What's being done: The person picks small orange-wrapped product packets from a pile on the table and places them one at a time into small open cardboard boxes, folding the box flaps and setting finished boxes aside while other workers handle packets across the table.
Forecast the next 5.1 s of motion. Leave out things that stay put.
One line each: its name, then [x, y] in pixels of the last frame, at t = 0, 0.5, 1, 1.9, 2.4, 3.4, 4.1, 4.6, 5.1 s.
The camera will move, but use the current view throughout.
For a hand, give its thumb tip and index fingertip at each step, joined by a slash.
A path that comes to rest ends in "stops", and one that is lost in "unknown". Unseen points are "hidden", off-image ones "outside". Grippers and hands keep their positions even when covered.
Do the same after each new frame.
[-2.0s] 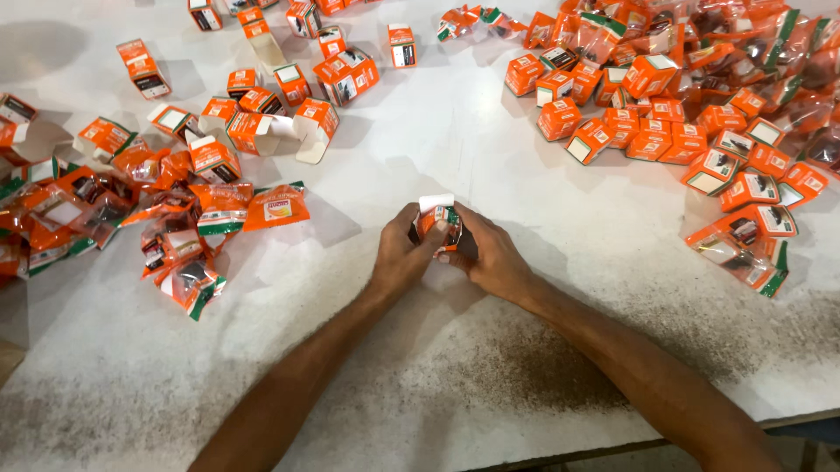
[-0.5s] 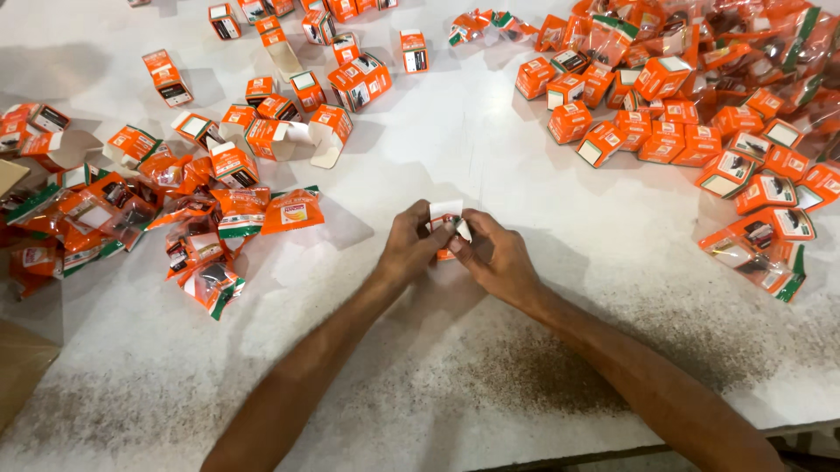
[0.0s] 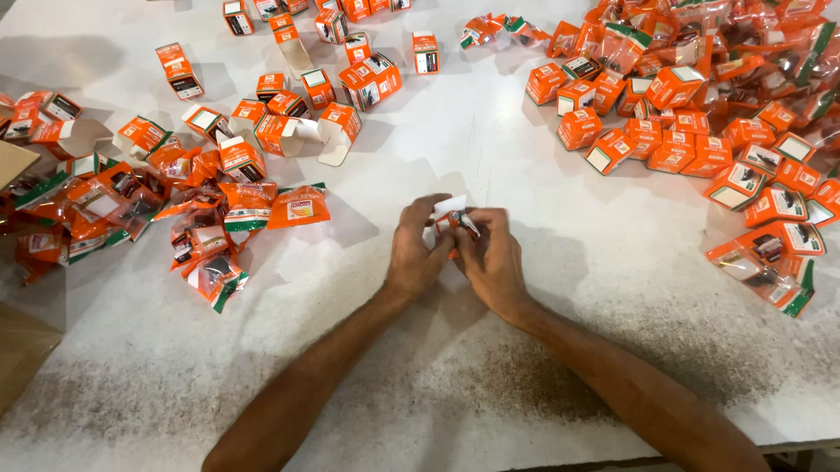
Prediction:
small orange cardboard box: [453, 228] [453, 235] [467, 232] [459, 231] [457, 234] [573, 155] stops
small orange cardboard box: [339, 130] [339, 130] [339, 130] [339, 130] [339, 130] [464, 222] [446, 235] [439, 226] [440, 225]
orange and green plastic packet: [299, 206] [299, 206] [299, 206] [299, 206] [299, 206] [299, 206] [409, 228] [442, 234] [448, 234]
left hand: [449, 230]/[447, 203] [447, 233]/[451, 205] [463, 248]/[464, 225] [450, 252]/[461, 234] [448, 256]/[450, 249] [411, 222]/[430, 193] [407, 237]/[404, 220] [447, 262]/[444, 228] [458, 249]/[445, 220]
right hand: [459, 233]/[470, 216] [463, 255]/[456, 218] [460, 254]/[484, 204] [459, 252]/[470, 221] [465, 255]/[467, 242] [459, 245]/[466, 201] [447, 267]/[452, 233] stops

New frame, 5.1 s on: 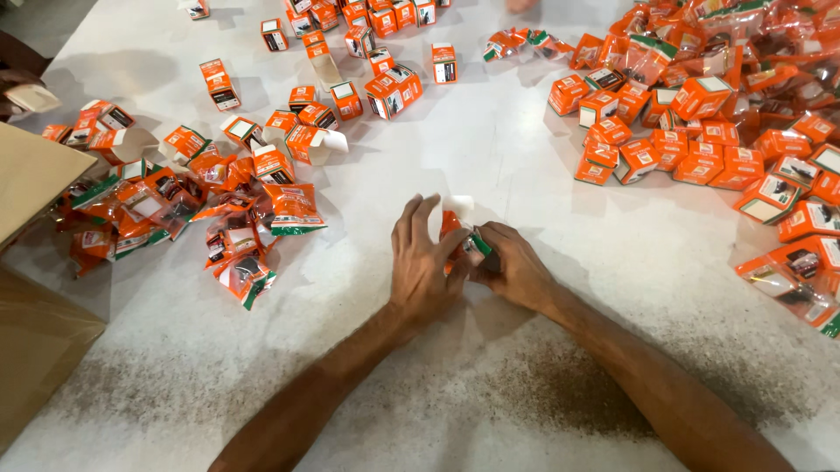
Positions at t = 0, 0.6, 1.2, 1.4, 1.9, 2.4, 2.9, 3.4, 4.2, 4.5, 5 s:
small orange cardboard box: [459, 233] [463, 242] [453, 251] [454, 253] [461, 256] [464, 255] [575, 131] stops
small orange cardboard box: [311, 144] [311, 144] [311, 144] [311, 144] [311, 144] [311, 144] [311, 144] [375, 189] [461, 249] [471, 252] [476, 255]
orange and green plastic packet: [466, 241] [470, 251] [455, 260] [452, 258] hidden hidden hidden hidden hidden hidden hidden
orange and green plastic packet: hidden hidden hidden hidden hidden hidden hidden hidden [389, 236] [407, 225] [477, 253]
orange and green plastic packet: [294, 208] [294, 208] [294, 208] [294, 208] [294, 208] [294, 208] [416, 194] [456, 196] stops
left hand: [477, 258]/[464, 229] [469, 252]/[462, 241] [451, 243]/[450, 242] [440, 247]/[450, 245] [460, 272]/[464, 245] [447, 282]/[464, 258] [401, 190]/[383, 149] [411, 133]/[391, 99] [404, 266]/[400, 229] [402, 243]/[405, 224] [470, 270]/[474, 247]
right hand: [464, 276]/[467, 240] [467, 284]/[464, 240] [466, 279]/[457, 241] [466, 278]/[455, 245] [464, 274]/[477, 243] [471, 278]/[465, 260] [483, 233]/[515, 184] [482, 235]/[500, 191] [461, 274]/[465, 226] [469, 281]/[474, 235] [470, 285]/[472, 239]

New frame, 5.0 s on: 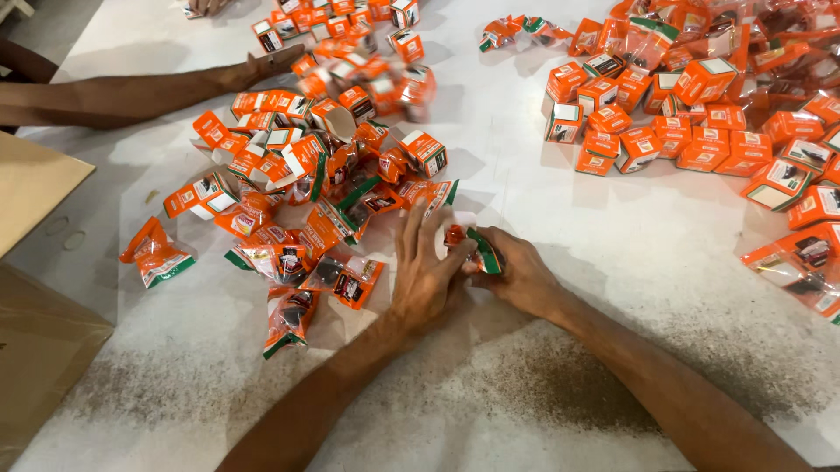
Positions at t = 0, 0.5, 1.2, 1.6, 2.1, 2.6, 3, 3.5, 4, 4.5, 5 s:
small orange cardboard box: [470, 252] [458, 246] [458, 246] [458, 246] [462, 253] [465, 256] [583, 171] stops
small orange cardboard box: hidden [530, 149] [530, 149] [530, 149] [530, 149] [530, 149] [530, 149] [530, 177] [514, 209] [488, 212] [464, 247]
small orange cardboard box: hidden [536, 132] [536, 132] [536, 132] [536, 132] [536, 132] [536, 132] [519, 148] [511, 165] [543, 154] [543, 154]
orange and green plastic packet: [430, 195] [430, 195] [430, 195] [430, 195] [430, 195] [430, 195] [430, 195] [430, 195] [428, 200] [426, 202] [448, 259]
left hand: [467, 266]/[469, 243] [467, 247]/[450, 238] [460, 241]/[456, 231] [453, 238]/[456, 229] [460, 266]/[463, 244] [453, 279]/[462, 266] [490, 179]/[498, 140] [522, 188]/[517, 160] [518, 189]/[506, 125] [417, 213]/[443, 168] [447, 270]/[462, 245]
right hand: [468, 281]/[469, 235] [462, 282]/[466, 226] [467, 278]/[464, 234] [463, 274]/[470, 248] [465, 271]/[480, 240] [462, 279]/[464, 236] [509, 225]/[527, 180] [525, 204]/[523, 173] [503, 232]/[506, 189] [485, 244]/[494, 199] [470, 271]/[469, 237]

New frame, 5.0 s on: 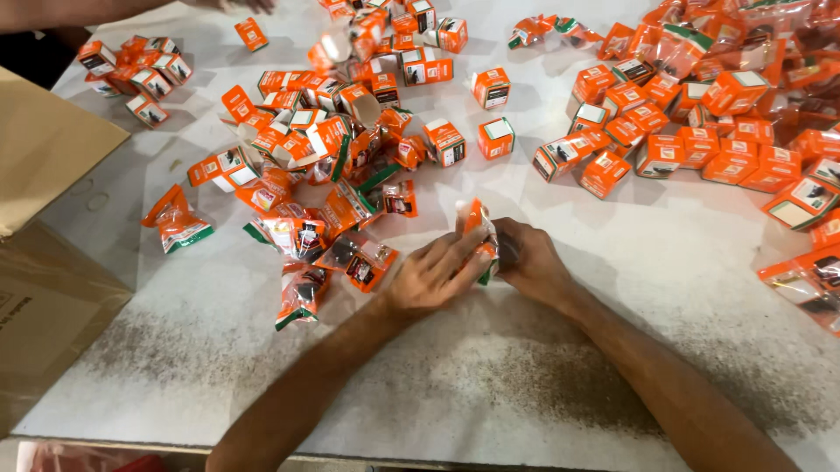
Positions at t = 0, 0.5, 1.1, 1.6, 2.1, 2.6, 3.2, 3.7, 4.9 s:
small orange cardboard box: [479, 240] [489, 238] [475, 240] [473, 237] [472, 236] [479, 244] [486, 237] [585, 154] [585, 154]
small orange cardboard box: [444, 142] [444, 142] [444, 142] [444, 142] [444, 142] [444, 142] [444, 142] [444, 142] [491, 227]
orange and green plastic packet: [358, 260] [358, 260] [358, 260] [358, 260] [358, 260] [358, 260] [358, 260] [372, 233] [388, 196]
orange and green plastic packet: [302, 294] [302, 294] [302, 294] [302, 294] [302, 294] [302, 294] [302, 294] hidden [342, 201]
orange and green plastic packet: [291, 236] [291, 236] [291, 236] [291, 236] [291, 236] [291, 236] [291, 236] [328, 182] [341, 144]
left hand: [461, 261]/[479, 237] [480, 258]/[484, 231] [470, 233]/[458, 215] [469, 225]/[474, 217] [474, 229]/[476, 213] [475, 253]/[478, 238] [460, 273]/[472, 246] [351, 238]/[320, 192] [385, 231]/[407, 188]
right hand: [483, 265]/[484, 231] [485, 268]/[488, 231] [477, 272]/[488, 231] [492, 270]/[480, 226] [488, 264]/[486, 238] [486, 263]/[496, 231] [503, 255]/[492, 215] [475, 252]/[492, 198] [485, 251]/[495, 200]

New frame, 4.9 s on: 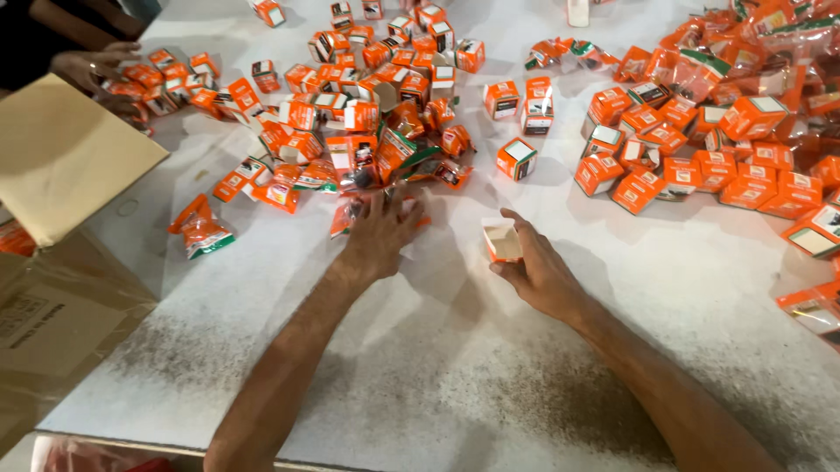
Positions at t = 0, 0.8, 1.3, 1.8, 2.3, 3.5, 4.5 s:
small orange cardboard box: [503, 244] [501, 251] [495, 253] [489, 251] [486, 248] [500, 251] [647, 188]
orange and green plastic packet: [400, 210] [500, 255] [502, 259] [490, 252] [485, 254] hidden hidden
left hand: [397, 244]/[419, 202] [488, 278]/[501, 245] [497, 256]/[497, 240] [486, 245]/[474, 243] [471, 239]/[483, 240] [484, 267]/[486, 263] [493, 270]/[492, 256]
right hand: [496, 268]/[507, 217] [500, 282]/[495, 247] [496, 284]/[499, 242] [494, 276]/[505, 231] [501, 276]/[492, 242] [495, 271]/[507, 229] [573, 210]/[599, 161]

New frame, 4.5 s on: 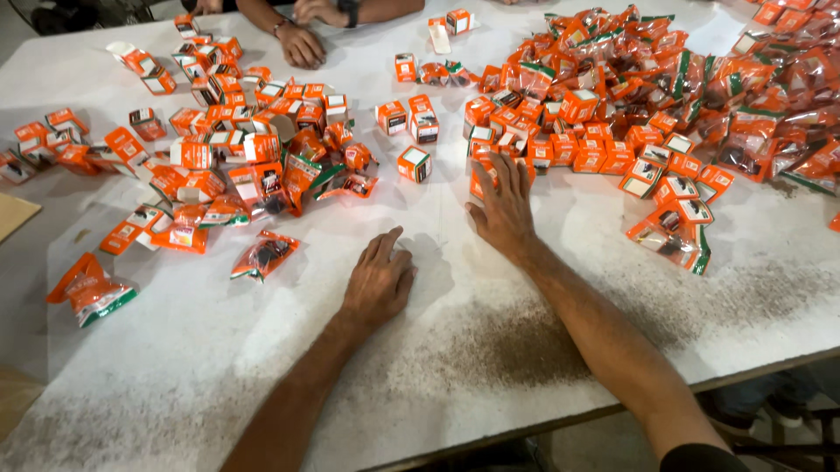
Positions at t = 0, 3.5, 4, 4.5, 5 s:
small orange cardboard box: [486, 181] [484, 153] stops
small orange cardboard box: [516, 177] [491, 180] stops
left hand: [412, 272]/[408, 260] [419, 266]/[415, 251] [418, 265]/[414, 251] [418, 266]/[414, 250] [331, 210]/[318, 188]

